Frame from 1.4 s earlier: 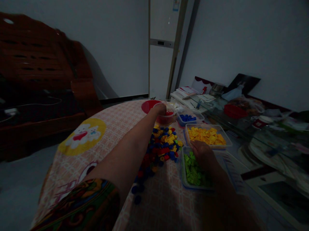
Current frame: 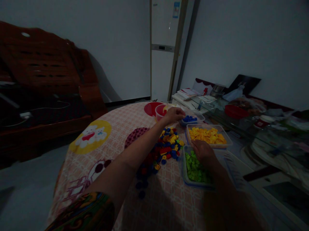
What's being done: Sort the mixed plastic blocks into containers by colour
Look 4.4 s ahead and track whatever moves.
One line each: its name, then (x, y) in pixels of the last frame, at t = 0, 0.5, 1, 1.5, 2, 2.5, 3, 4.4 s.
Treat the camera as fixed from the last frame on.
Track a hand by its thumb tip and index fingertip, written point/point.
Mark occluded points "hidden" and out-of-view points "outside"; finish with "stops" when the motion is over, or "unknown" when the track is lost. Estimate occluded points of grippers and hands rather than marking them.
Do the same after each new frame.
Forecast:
green rectangular brick: (149, 141) (149, 141) (149, 141) (149, 141) (149, 141) (149, 141) hidden (134, 135)
left hand: (183, 118)/(184, 117) (174, 124)/(178, 121) (149, 129)/(150, 127) (145, 133)/(146, 133) (138, 142)/(139, 140) (148, 132)/(150, 131) (154, 143)/(160, 139) (137, 131)/(141, 130)

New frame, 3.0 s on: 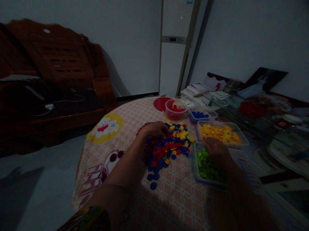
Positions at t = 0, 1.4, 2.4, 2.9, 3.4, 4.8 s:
green rectangular brick: hidden (144, 129) (146, 120) hidden hidden hidden
left hand: (164, 137)/(169, 134) (148, 124)/(151, 124) (149, 124)/(150, 122) (200, 148)/(208, 141) (196, 148)/(201, 141) (195, 148)/(202, 142)
right hand: (205, 144)/(201, 139) (204, 143)/(201, 139) (214, 138)/(209, 138) (214, 138)/(208, 138) (200, 159)/(196, 149) (216, 139)/(210, 139)

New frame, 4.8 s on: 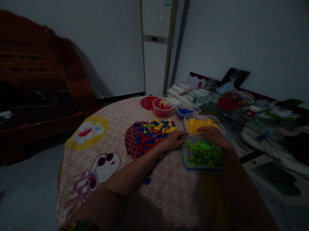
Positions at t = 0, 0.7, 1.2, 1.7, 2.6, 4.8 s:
small green block: (146, 126) hidden hidden (189, 147) hidden hidden
small green block: (152, 125) (152, 125) (152, 125) (152, 125) (152, 125) (166, 124)
left hand: (184, 141)/(189, 135) (148, 126)/(147, 125) (171, 128)/(173, 127) (186, 145)/(194, 143) (146, 125)/(145, 126) (166, 125)/(168, 124)

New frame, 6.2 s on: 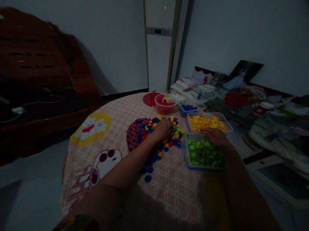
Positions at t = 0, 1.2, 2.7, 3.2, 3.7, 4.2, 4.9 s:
left hand: (171, 129)/(172, 130) (179, 134)/(183, 132) (183, 135)/(187, 136) (181, 139)/(183, 138) (180, 137)/(183, 137) (187, 135)/(190, 134) (166, 132)/(169, 131)

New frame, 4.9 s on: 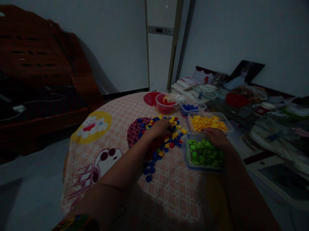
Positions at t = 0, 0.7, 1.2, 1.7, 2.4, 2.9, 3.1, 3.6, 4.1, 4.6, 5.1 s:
left hand: (167, 132)/(170, 130) (172, 127)/(172, 129) (174, 131)/(174, 130) (178, 129)/(180, 128) (173, 134)/(175, 134) (173, 131)/(175, 130) (172, 132)/(176, 130) (172, 131)/(176, 128) (185, 137)/(192, 137) (167, 122)/(171, 119) (169, 124)/(174, 124)

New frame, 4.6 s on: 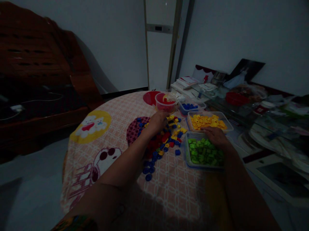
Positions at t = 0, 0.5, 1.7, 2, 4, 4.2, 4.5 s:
left hand: (167, 121)/(171, 118) (169, 123)/(173, 123) (163, 123)/(169, 123) (164, 119)/(171, 119) (161, 123)/(166, 123) (163, 121)/(169, 121) (184, 135)/(194, 138)

